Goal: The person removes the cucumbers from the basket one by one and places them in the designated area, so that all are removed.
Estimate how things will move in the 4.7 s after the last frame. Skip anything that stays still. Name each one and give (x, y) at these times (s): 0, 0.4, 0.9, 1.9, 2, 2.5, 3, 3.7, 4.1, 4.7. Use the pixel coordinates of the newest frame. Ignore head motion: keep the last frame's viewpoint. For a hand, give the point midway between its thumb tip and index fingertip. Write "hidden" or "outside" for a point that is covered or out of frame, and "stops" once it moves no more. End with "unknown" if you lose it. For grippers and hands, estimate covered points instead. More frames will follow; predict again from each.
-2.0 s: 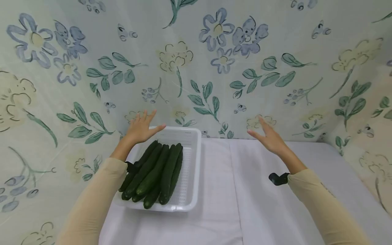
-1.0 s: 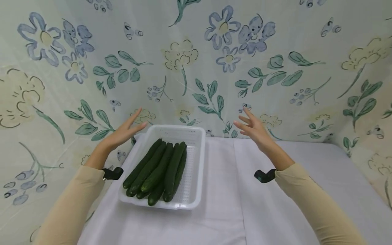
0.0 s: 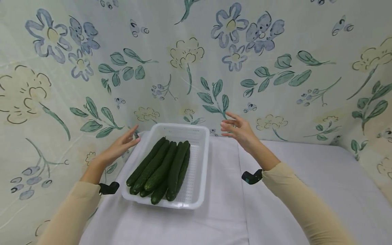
left hand: (140, 132) (142, 140) (144, 148) stops
right hand: (228, 118) (219, 120) (208, 121) (190, 129) (189, 131) (184, 140) (181, 148) (179, 153) stops

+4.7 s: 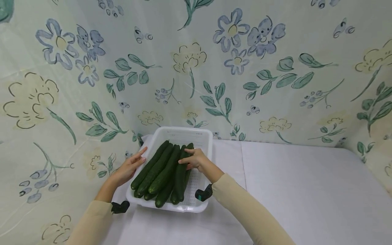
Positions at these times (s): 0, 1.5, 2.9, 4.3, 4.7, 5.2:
slender curved dark green cucumber: (181, 171) (189, 163) (218, 166) (223, 177) stops
right hand: (184, 156) (194, 143) (222, 145) (225, 159) (224, 160) (227, 161)

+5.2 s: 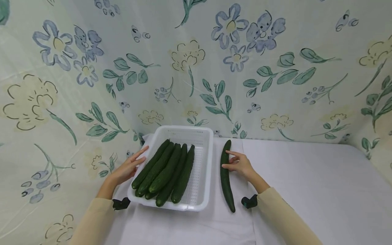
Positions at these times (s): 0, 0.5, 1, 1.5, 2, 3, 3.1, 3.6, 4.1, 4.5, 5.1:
right hand: (228, 159) (232, 159) (235, 149) (224, 134) (206, 133) (190, 142) (189, 143) (185, 150) (187, 154) (186, 157) (187, 162)

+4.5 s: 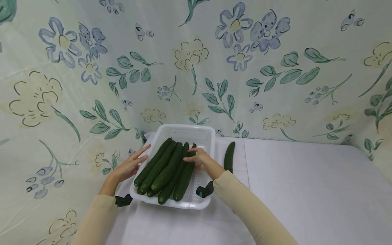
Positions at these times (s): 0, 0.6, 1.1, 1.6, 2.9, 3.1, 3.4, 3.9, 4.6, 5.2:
thick straight dark green cucumber: (187, 172) (187, 172) (186, 173) (185, 171) (189, 164) (191, 163) (194, 162) (204, 161) (217, 162) (225, 165)
right hand: (188, 156) (189, 161) (189, 160) (189, 156) (194, 147) (195, 145) (198, 143) (208, 141) (221, 142) (228, 146)

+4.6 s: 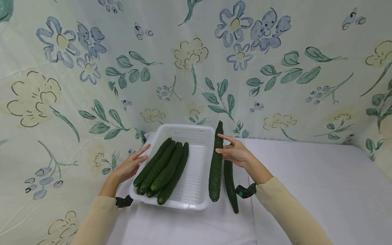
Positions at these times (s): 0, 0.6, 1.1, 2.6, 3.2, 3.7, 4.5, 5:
thick straight dark green cucumber: (217, 162) (225, 165) (233, 169) (243, 175) stops
right hand: (221, 142) (228, 146) (236, 150) (245, 158) stops

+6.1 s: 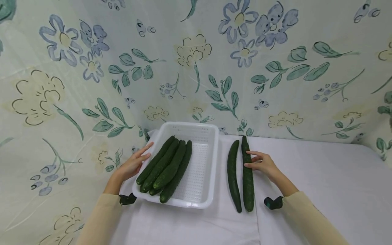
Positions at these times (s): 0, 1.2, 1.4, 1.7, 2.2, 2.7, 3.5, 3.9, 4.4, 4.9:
right hand: (249, 159) (250, 153) (251, 147) (246, 139) (225, 131) (207, 132) (184, 141) (182, 145) (179, 150) (178, 154)

